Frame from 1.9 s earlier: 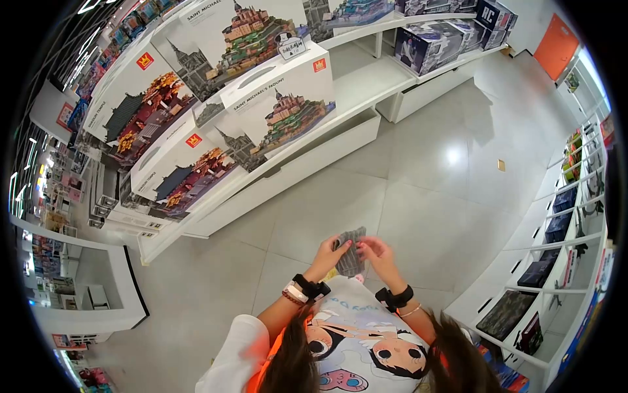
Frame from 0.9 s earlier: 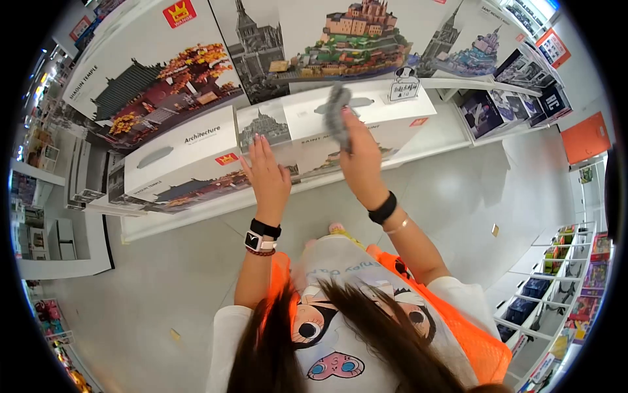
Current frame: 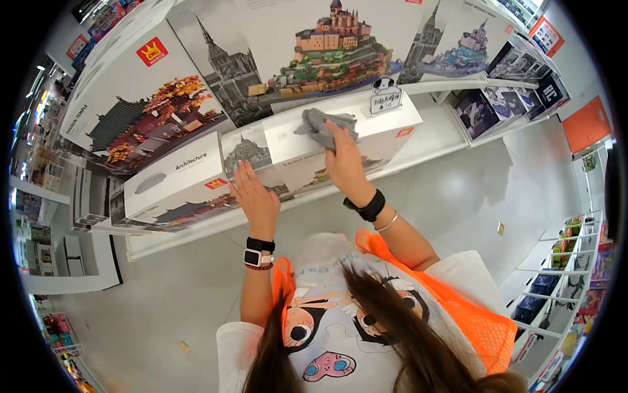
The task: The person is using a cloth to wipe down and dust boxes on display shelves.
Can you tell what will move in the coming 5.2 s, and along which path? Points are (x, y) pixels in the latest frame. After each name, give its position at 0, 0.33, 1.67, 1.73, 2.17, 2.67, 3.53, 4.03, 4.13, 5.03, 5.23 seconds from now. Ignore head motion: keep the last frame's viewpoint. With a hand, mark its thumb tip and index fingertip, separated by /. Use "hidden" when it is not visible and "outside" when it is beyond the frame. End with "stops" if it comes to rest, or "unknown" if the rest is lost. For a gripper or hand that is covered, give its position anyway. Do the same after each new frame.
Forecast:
grey striped cloth: (324, 127) (307, 123) (289, 118) (297, 115) (252, 139) (261, 162) (457, 199) (472, 222) (471, 208) (451, 183) (457, 150)
right hand: (330, 150)/(327, 125) (312, 142)/(301, 118) (294, 135)/(287, 117) (297, 130)/(293, 111) (258, 152)/(250, 135) (276, 180)/(260, 159) (459, 189)/(458, 190) (470, 219)/(467, 217) (477, 211)/(474, 205) (465, 178)/(458, 174) (450, 151)/(450, 148)

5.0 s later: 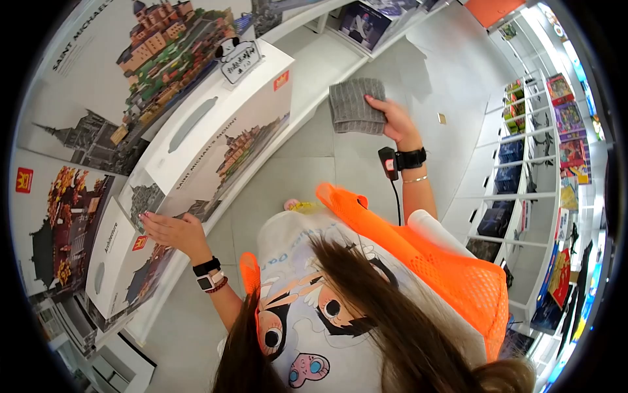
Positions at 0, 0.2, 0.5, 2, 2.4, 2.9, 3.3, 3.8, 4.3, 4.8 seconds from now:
grey striped cloth: (356, 106) (348, 68) (274, 74) (316, 153) (318, 161) (226, 253) (112, 259) (107, 299) (92, 270) (110, 211)
small panda sign: (239, 59) (239, 59) (239, 59) (219, 73) (229, 67) stops
left hand: (177, 214)/(145, 210) (178, 213)/(146, 209) (180, 214)/(146, 210) (213, 79)/(200, 69) (218, 76)/(190, 54) (144, 287)/(130, 280) (120, 317)/(102, 315) (118, 316)/(97, 309) stops
right hand: (369, 94)/(360, 93) (340, 74)/(339, 70) (279, 91)/(265, 72) (315, 141)/(313, 140) (318, 150)/(313, 149) (226, 249)/(230, 251) (130, 266)/(107, 261) (121, 305)/(104, 303) (102, 278)/(87, 273) (117, 224)/(106, 205)

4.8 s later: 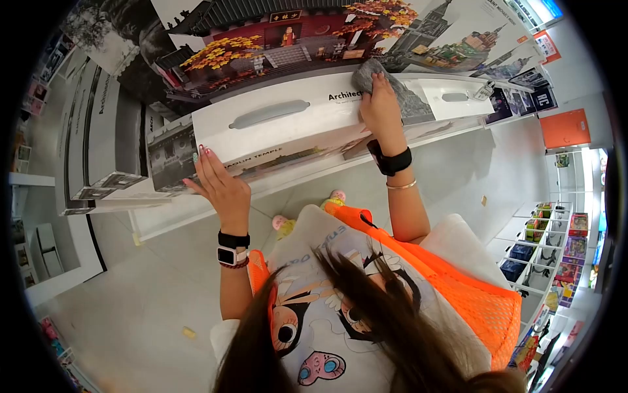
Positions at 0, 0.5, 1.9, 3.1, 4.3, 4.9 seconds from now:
grey striped cloth: (373, 78) (214, 128) (178, 172) (185, 164) (359, 193) outside
left hand: (223, 175)/(207, 148) (235, 170)/(210, 153) (206, 193)/(172, 187) (209, 184)/(179, 159) (320, 225)/(319, 173) unknown
right hand: (365, 93)/(373, 70) (225, 149)/(210, 122) (202, 200)/(174, 172) (379, 201)/(379, 209) (367, 192)/(335, 148) outside

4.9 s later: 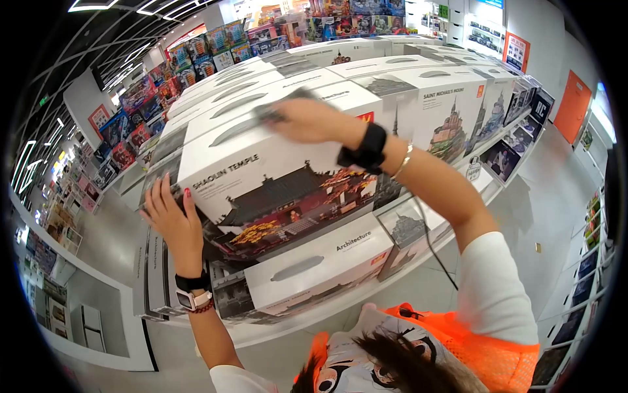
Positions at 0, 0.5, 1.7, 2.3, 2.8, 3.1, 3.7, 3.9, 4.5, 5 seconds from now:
grey striped cloth: (283, 108) (302, 95) (276, 103) (273, 87) (161, 149) (312, 71) (151, 164) (152, 169) (330, 70) (279, 102)
left hand: (186, 189)/(166, 172) (192, 188)/(167, 173) (179, 219)/(156, 182) (184, 220)/(156, 182) (181, 219)/(157, 184) (177, 225)/(154, 186) (181, 222)/(154, 186) (180, 221)/(153, 186) (180, 221)/(158, 182) (176, 215)/(156, 183)
right hand: (271, 124)/(279, 122) (286, 112)/(297, 103) (256, 106)/(283, 108) (252, 92)/(275, 86) (157, 151)/(171, 136) (291, 75)/(310, 69) (130, 176)/(149, 156) (137, 178)/(158, 162) (316, 72)/(335, 74) (259, 109)/(294, 108)

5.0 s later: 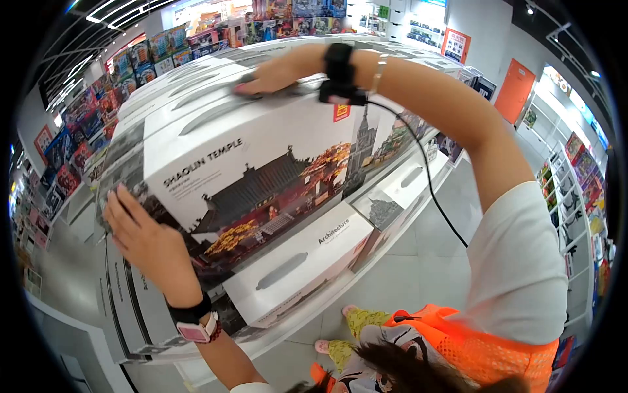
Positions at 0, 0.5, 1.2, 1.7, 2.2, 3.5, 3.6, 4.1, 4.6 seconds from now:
grey striped cloth: (257, 85) (303, 81) (416, 68) (429, 66) (376, 63) (397, 60) (369, 61) (387, 64) (366, 64)
left hand: (144, 224)/(119, 182) (143, 226)/(119, 180) (376, 125)/(380, 81) (370, 106)/(374, 70) (369, 108)/(372, 70) (369, 110)/(367, 71) (372, 110)/(372, 70) (365, 108)/(367, 73) (365, 105)/(365, 73)
right hand: (238, 91)/(270, 93) (301, 89)/(300, 91) (410, 68)/(403, 70) (429, 63)/(423, 66) (374, 70)/(363, 66) (402, 69)/(379, 68) (371, 69)/(349, 66) (396, 75)/(374, 67) (369, 61)/(363, 68)

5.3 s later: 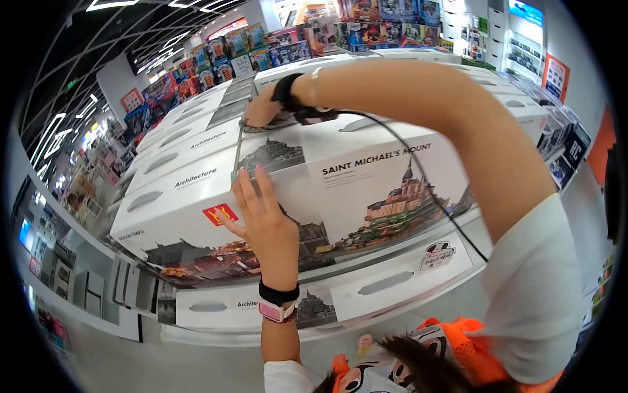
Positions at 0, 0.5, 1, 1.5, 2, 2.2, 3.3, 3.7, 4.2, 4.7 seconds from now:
grey striped cloth: (259, 123) (238, 120) (390, 81) (410, 83) (430, 87) (444, 86) (523, 117) (548, 114) (534, 113) (542, 110)
left hand: (267, 207)/(259, 166) (268, 208)/(259, 166) (271, 209)/(261, 164) (274, 212)/(264, 162) (266, 214)/(262, 163) (265, 215)/(262, 163) (485, 171)/(499, 123) (485, 147)/(496, 112) (489, 144)/(500, 112) (490, 144)/(498, 111)
right hand: (254, 120)/(261, 122) (242, 117)/(238, 118) (386, 78)/(390, 77) (323, 97)/(322, 99) (428, 84)/(427, 83) (438, 80)/(438, 82) (517, 123)/(514, 114) (544, 114)/(542, 113) (532, 122)/(531, 112) (539, 117)/(538, 112)

